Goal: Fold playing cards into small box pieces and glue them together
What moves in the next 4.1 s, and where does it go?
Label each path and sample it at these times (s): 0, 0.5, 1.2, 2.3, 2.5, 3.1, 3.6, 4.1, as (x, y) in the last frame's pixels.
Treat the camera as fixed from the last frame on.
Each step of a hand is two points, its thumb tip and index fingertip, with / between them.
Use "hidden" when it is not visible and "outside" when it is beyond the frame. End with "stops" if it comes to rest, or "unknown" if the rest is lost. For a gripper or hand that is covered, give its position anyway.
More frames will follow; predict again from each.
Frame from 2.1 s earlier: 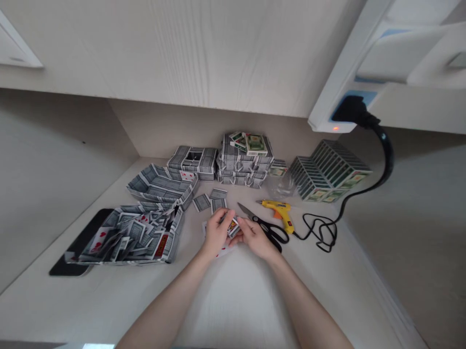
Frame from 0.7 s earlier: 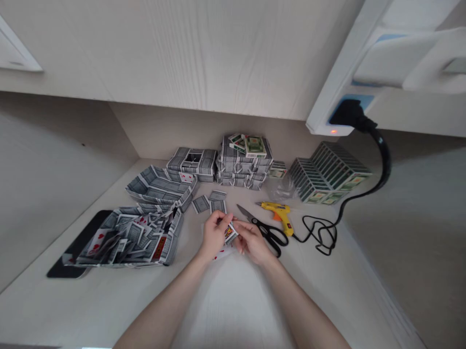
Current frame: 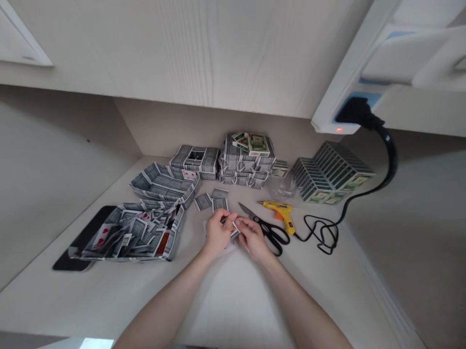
folded playing-card box piece: (234, 231) (234, 228) (237, 223) (238, 225) (238, 225) (232, 229) (233, 232) (233, 221)
left hand: (234, 215)/(232, 220) (236, 216)/(236, 217) (234, 221)/(241, 216) (235, 221)/(236, 223) (235, 220)/(235, 224) (232, 214)/(230, 221) (236, 218)/(231, 225) (233, 212)/(230, 211)
right hand: (237, 221)/(232, 224) (238, 219)/(236, 221) (242, 222)/(239, 218) (245, 219)/(243, 221) (245, 219)/(243, 221) (240, 221)/(240, 225) (239, 223)/(239, 228) (237, 221)/(238, 221)

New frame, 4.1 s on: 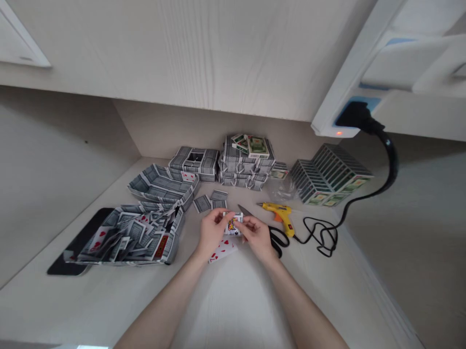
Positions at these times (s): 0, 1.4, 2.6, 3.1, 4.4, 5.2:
folded playing-card box piece: (233, 224) (236, 223) (249, 216) (240, 221) (243, 222) (238, 220)
left hand: (233, 214)/(230, 213) (226, 216)/(227, 213) (240, 230)/(239, 227) (236, 233)/(237, 229) (244, 237)/(243, 229) (238, 221)/(242, 221)
right hand: (237, 224)/(237, 224) (243, 218)/(238, 225) (261, 212)/(252, 207) (245, 219)/(243, 208) (244, 219)/(245, 210) (235, 233)/(244, 208)

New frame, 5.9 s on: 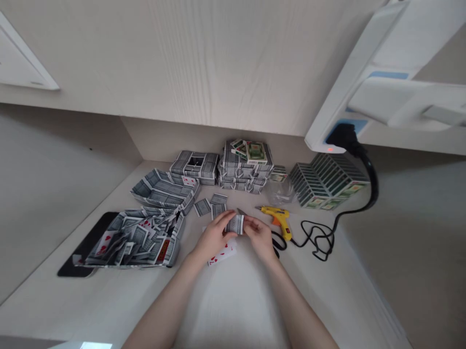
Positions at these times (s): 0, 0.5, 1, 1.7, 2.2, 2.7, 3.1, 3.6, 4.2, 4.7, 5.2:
folded playing-card box piece: (236, 224) (236, 223) (238, 226) (234, 222) (233, 226) (234, 232) (235, 232) (236, 235) (200, 208) stops
queen playing card: hidden hidden hidden hidden hidden hidden hidden hidden (221, 232) (223, 230) (247, 213)
king playing card: hidden hidden hidden hidden hidden hidden hidden hidden hidden (216, 239) (224, 232)
left hand: (234, 234)/(237, 213) (235, 233)/(236, 213) (237, 237)/(240, 216) (233, 231)/(235, 214) (230, 220)/(229, 215) (232, 220)/(229, 230) (236, 226)/(232, 238) (235, 223)/(231, 243) (207, 210)/(199, 203) (208, 211)/(209, 208) (228, 246)/(228, 224)
right hand: (243, 225)/(242, 218) (243, 224)/(243, 222) (243, 224)/(246, 228) (238, 229)/(241, 227) (235, 231)/(238, 226) (231, 236)/(233, 235) (243, 223)/(240, 234) (244, 224)/(241, 242) (223, 245)/(224, 226) (227, 240)/(232, 221) (243, 224)/(254, 210)

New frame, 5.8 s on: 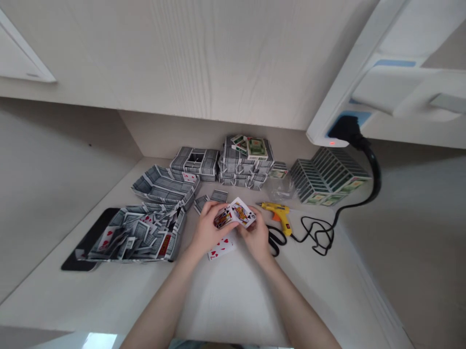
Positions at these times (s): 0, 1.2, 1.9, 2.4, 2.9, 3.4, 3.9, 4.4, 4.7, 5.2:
queen playing card: (243, 212) (243, 216) (242, 218) (243, 218) (245, 218) (245, 219) (245, 220) (243, 221) stops
king playing card: (224, 217) (236, 218) (234, 220) (234, 221) (236, 220) (237, 220) (236, 222) stops
left hand: (234, 223)/(230, 207) (230, 214)/(231, 214) (230, 217)/(230, 215) (230, 218)/(231, 214) (225, 218)/(229, 214) (234, 221)/(236, 215) (233, 220)/(234, 219) (233, 220)/(230, 221) (232, 218)/(228, 225) (230, 216)/(227, 227)
right hand: (238, 224)/(248, 209) (243, 218)/(242, 220) (240, 220)/(240, 219) (239, 222)/(238, 219) (241, 221)/(240, 218) (241, 221)/(241, 220) (241, 222)/(242, 223) (240, 223)/(241, 225) (238, 225)/(239, 224) (236, 226)/(237, 223)

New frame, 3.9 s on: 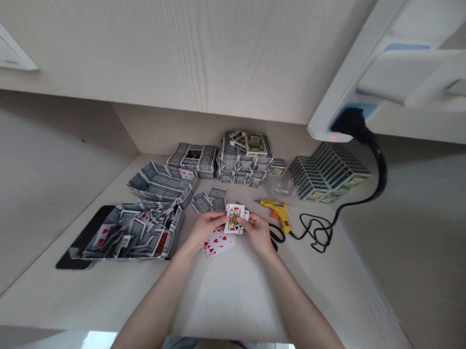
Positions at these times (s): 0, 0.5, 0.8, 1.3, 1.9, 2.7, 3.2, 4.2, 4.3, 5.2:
king playing card: (234, 219) (233, 220) (232, 221) (232, 221) (231, 222) (230, 228) (230, 223) (232, 213) (233, 214) (242, 214)
left hand: (231, 218)/(232, 216) (231, 217)/(229, 218) (231, 216)/(226, 222) (228, 213)/(225, 224) (227, 212)/(224, 225) (226, 211)/(223, 226) (220, 205)/(220, 224) (227, 213)/(227, 212) (229, 215)/(229, 214) (237, 226)/(241, 216)
right hand: (239, 219)/(240, 221) (238, 221)/(239, 223) (236, 222)/(238, 221) (234, 224)/(235, 220) (233, 226)/(235, 221) (234, 225)/(228, 227) (235, 222)/(230, 226) (241, 217)/(236, 211) (241, 217)/(236, 212) (249, 217)/(245, 211)

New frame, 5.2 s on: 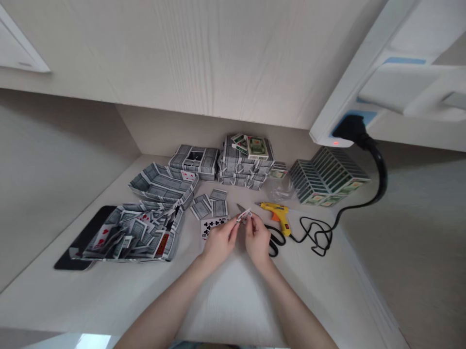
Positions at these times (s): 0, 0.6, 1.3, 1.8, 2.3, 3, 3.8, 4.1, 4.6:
queen playing card: (245, 215) (245, 219) (242, 216) (243, 215) (242, 215) (238, 218) (238, 223) stops
king playing card: (242, 216) (244, 220) (238, 218) (240, 217) (240, 217) (239, 221) (238, 227) stops
left hand: (238, 228)/(242, 218) (239, 230)/(245, 222) (235, 222)/(236, 224) (237, 224)/(240, 224) (236, 223)/(238, 224) (238, 221)/(239, 221) (234, 221)/(233, 232) (230, 220)/(234, 221) (228, 219)/(230, 216)
right hand: (249, 219)/(246, 214) (251, 219)/(247, 215) (246, 220)/(244, 216) (246, 222)/(246, 223) (245, 222)/(244, 225) (248, 216)/(235, 217) (245, 222)/(240, 223) (245, 219)/(238, 216) (244, 220)/(240, 215)

